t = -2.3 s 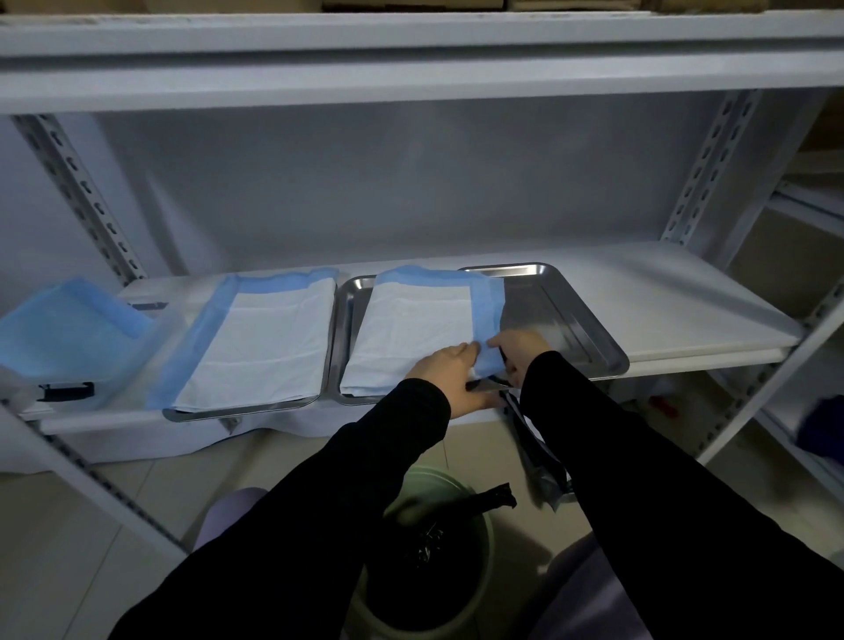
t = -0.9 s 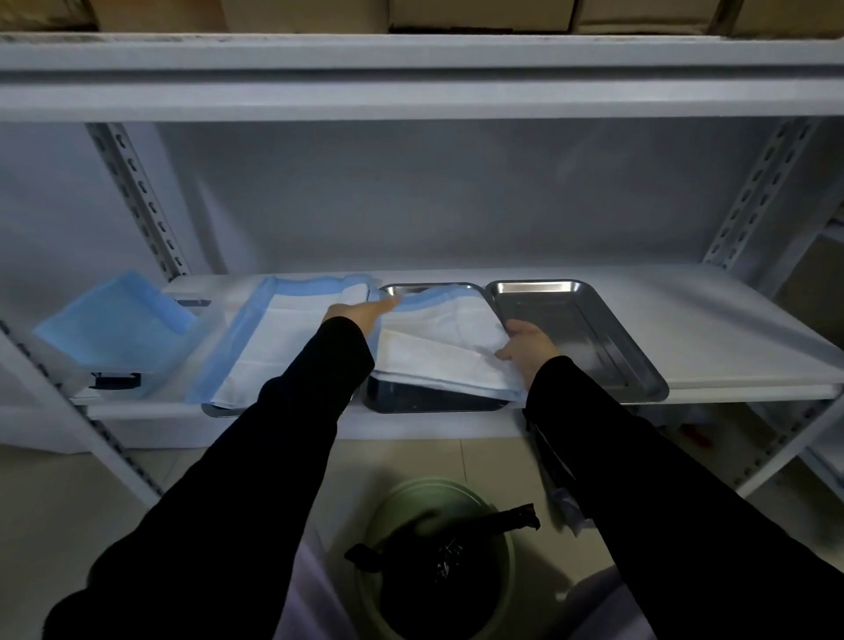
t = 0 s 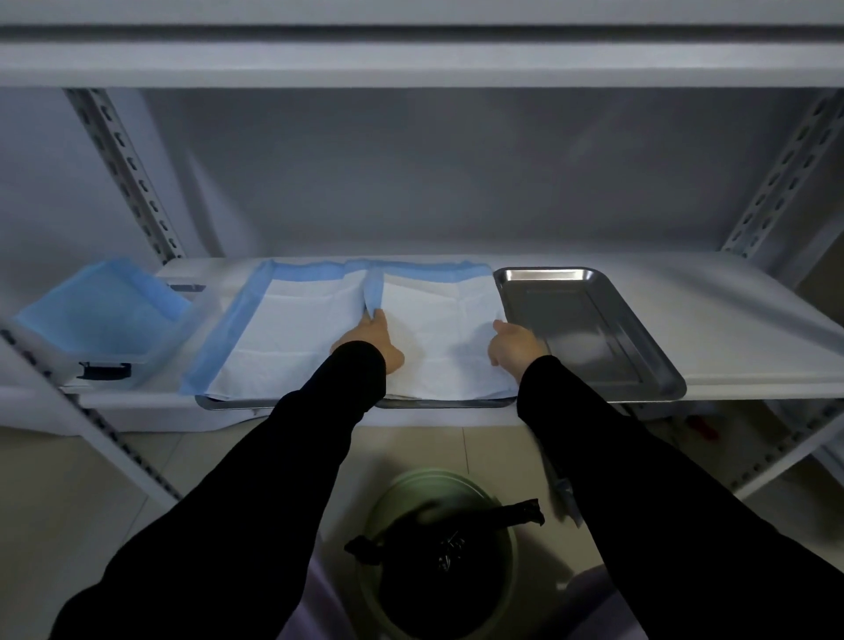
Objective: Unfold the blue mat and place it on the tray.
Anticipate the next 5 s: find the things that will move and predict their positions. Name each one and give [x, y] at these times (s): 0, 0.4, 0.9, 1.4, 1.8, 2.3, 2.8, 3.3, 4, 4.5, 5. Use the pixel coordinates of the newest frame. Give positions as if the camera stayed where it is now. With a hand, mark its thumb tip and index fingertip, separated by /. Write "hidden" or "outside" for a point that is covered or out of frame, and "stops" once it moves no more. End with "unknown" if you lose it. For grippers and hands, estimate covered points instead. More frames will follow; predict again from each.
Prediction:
blue-edged white mat: [440, 330] [438, 330] [435, 321] [434, 325] [434, 331] [432, 328] [405, 331] stops
blue-edged white mat: [105, 310] [105, 310] [105, 310] [105, 310] [105, 310] [105, 310] [105, 310] [105, 310] [116, 301] [127, 300] [163, 271]
left hand: [386, 354]/[377, 306] [379, 359]/[378, 347] [439, 360]/[432, 337] [446, 370]/[428, 345] [451, 405]/[447, 362] [454, 388]/[434, 353] [356, 315]/[365, 303] [232, 312]/[239, 297] [77, 319]/[40, 277] [79, 310]/[47, 281] [99, 285]/[105, 278]
right hand: [501, 348]/[500, 322] [502, 350]/[500, 341] [453, 354]/[471, 323] [453, 359]/[471, 337] [449, 386]/[437, 379] [451, 382]/[446, 376] [421, 325]/[409, 314] [313, 310]/[305, 285] [187, 320]/[173, 307] [181, 323]/[167, 311] [167, 282]/[177, 302]

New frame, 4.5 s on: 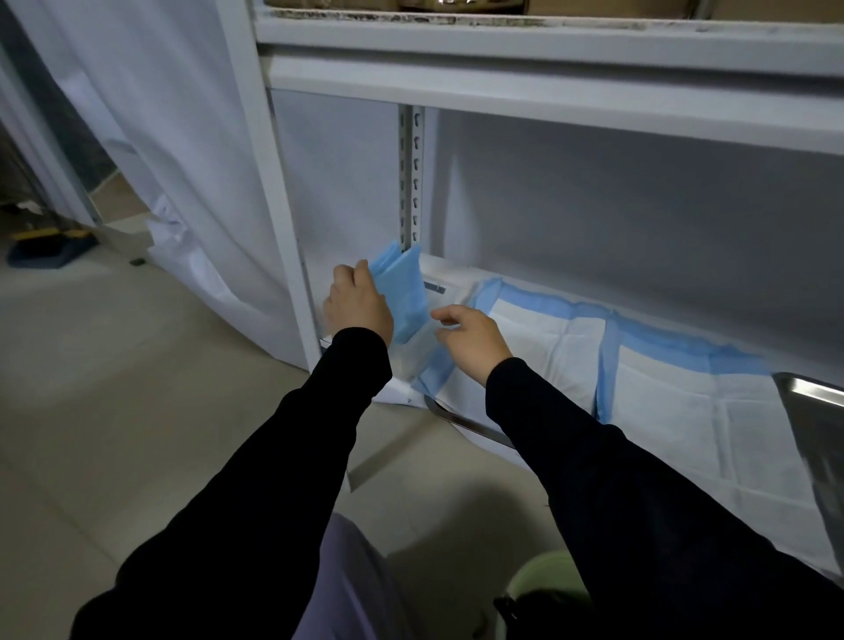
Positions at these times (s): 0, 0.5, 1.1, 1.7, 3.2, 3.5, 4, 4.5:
blue-edged white mat: [398, 290] [444, 277] [523, 281] [569, 279] [642, 285] [667, 299] [637, 316] [717, 363]
left hand: [371, 291]/[356, 260] [400, 278]/[406, 273] [487, 318]/[497, 288] [590, 306]/[534, 290] [621, 293]/[648, 284] [631, 297]/[663, 285] [612, 310]/[614, 288] [645, 311]/[638, 326]
right hand: [444, 329]/[431, 312] [453, 292]/[447, 310] [516, 297]/[492, 286] [581, 320]/[559, 303] [737, 378]/[817, 329] [693, 364]/[705, 306] [700, 413]/[679, 336] [796, 412]/[760, 348]

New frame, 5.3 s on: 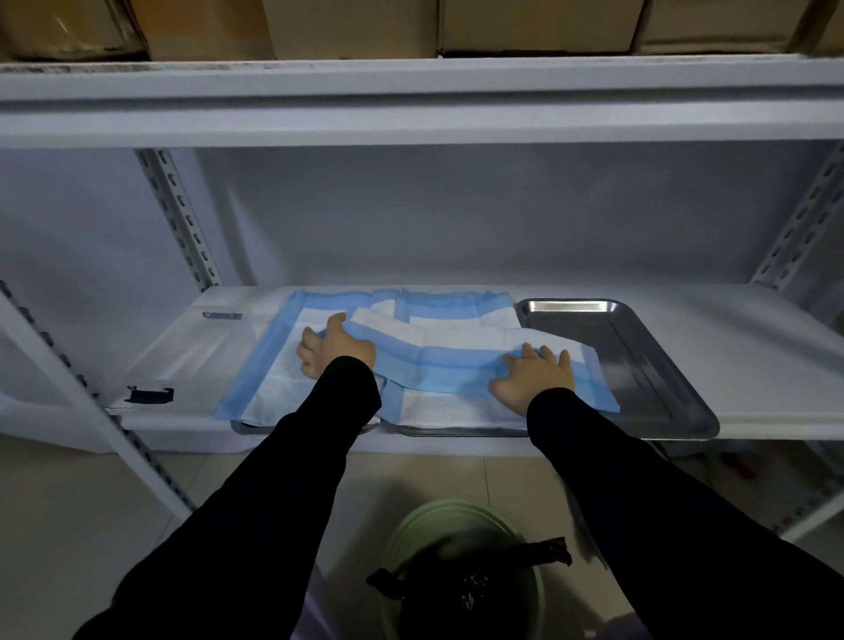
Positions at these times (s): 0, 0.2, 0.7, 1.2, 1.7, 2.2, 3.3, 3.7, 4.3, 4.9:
blue-edged white mat: [462, 360] [458, 359] [465, 361] [468, 348] [475, 345] [477, 361] [455, 421] [459, 416] [458, 408] [458, 384]
left hand: [351, 346]/[338, 315] [369, 347]/[363, 302] [422, 358]/[422, 322] [419, 329]/[419, 295] [412, 308]/[420, 299] [418, 341]/[413, 341] [421, 373]/[421, 355] [408, 370]/[392, 346] [407, 320]/[401, 322] [413, 280]/[400, 273]
right hand: [496, 380]/[505, 361] [493, 368]/[502, 352] [511, 361]/[503, 356] [525, 332]/[507, 312] [539, 315]/[518, 294] [525, 302]/[524, 308] [490, 376]/[481, 356] [515, 374]/[514, 355] [481, 348]/[494, 341] [520, 317]/[513, 285]

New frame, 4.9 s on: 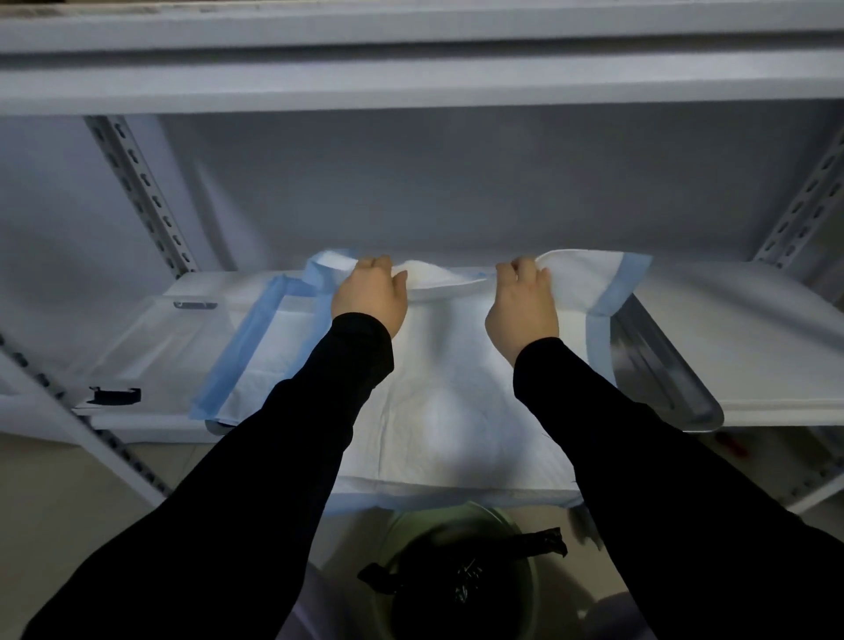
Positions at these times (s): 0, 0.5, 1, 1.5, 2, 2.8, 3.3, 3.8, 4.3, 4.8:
left hand: [398, 265]/[384, 257] [400, 271]/[370, 243] [387, 323]/[359, 305] [374, 329]/[321, 317] [386, 270]/[363, 265] [394, 234]/[382, 231] [450, 268]/[436, 245] [419, 261]/[421, 262] [369, 252]/[371, 252] [396, 245]/[382, 268]
right hand: [514, 303]/[507, 268] [504, 295]/[531, 255] [521, 333]/[524, 320] [543, 354]/[560, 344] [536, 334]/[552, 335] [486, 291]/[493, 294] [476, 282]/[483, 295] [492, 314]/[497, 299] [519, 287]/[517, 278] [546, 269]/[546, 265]

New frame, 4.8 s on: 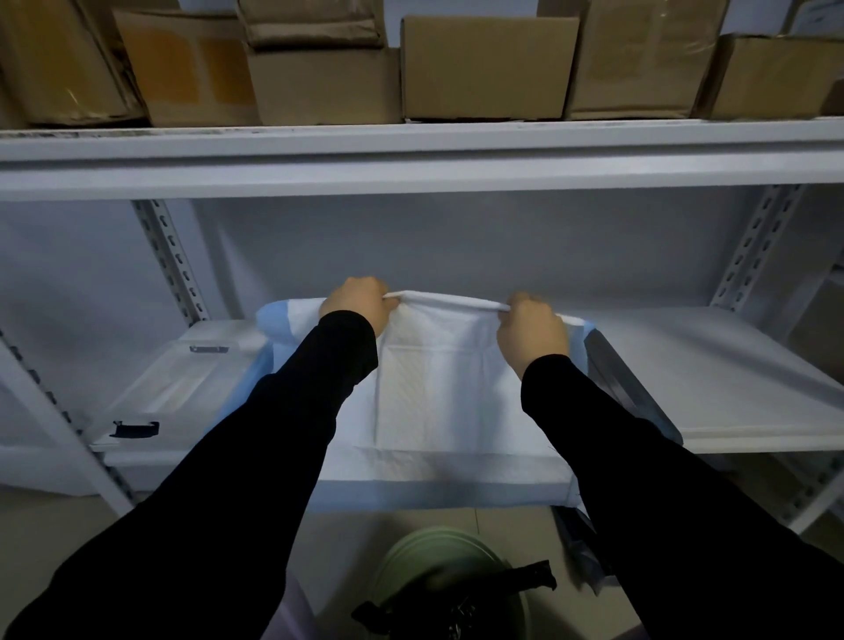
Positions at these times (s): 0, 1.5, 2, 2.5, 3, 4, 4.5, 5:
blue-edged white mat: [438, 393] [431, 294] [417, 362] [410, 367] [417, 372] stops
left hand: [390, 294]/[378, 313] [368, 306]/[385, 256] [361, 409]/[360, 400] [485, 411]/[468, 376] [462, 401]/[475, 401] [501, 389]/[502, 391] [505, 379]/[501, 379] [501, 384]/[497, 376]
right hand: [516, 313]/[517, 310] [509, 322]/[490, 270] [506, 393]/[492, 367] [517, 387]/[510, 365] [536, 392]/[549, 372] [586, 376]/[574, 353] [535, 372]/[543, 376] [545, 361]/[540, 364]

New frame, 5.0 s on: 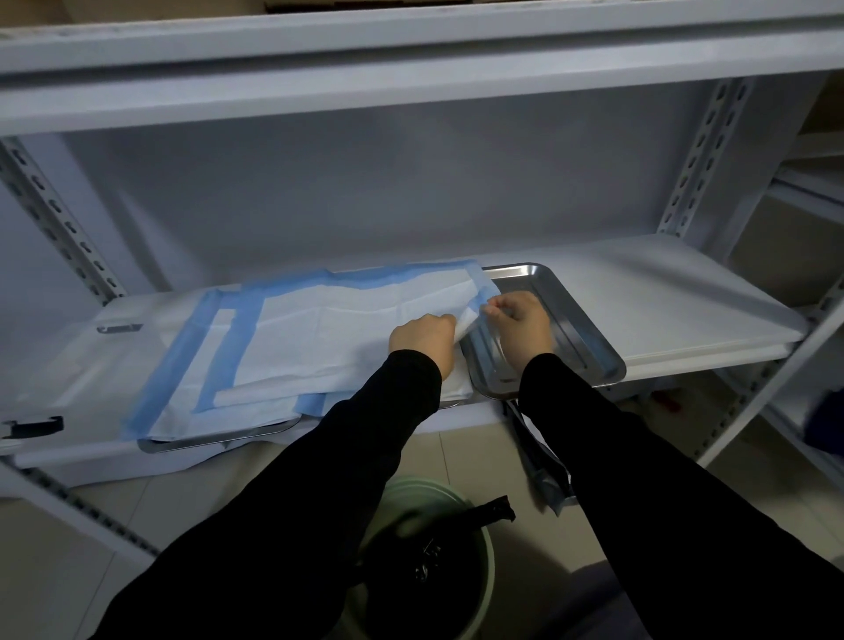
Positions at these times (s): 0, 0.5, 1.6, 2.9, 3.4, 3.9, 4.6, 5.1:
blue-edged white mat: [359, 330] [356, 330] [364, 332] [359, 329] [356, 329] [349, 331] [304, 315] [279, 327]
left hand: [443, 332]/[440, 325] [443, 325]/[438, 320] [466, 364]/[443, 346] [408, 355]/[386, 335] [391, 367]/[361, 343] [407, 374]/[417, 364] [306, 307]/[311, 298] [243, 357]/[185, 322]
right hand: [487, 304]/[484, 307] [502, 294]/[497, 318] [495, 332]/[507, 336] [495, 336]/[515, 334] [473, 316]/[506, 313] [442, 343]/[433, 326] [329, 361]/[366, 297] [365, 371]/[333, 342]

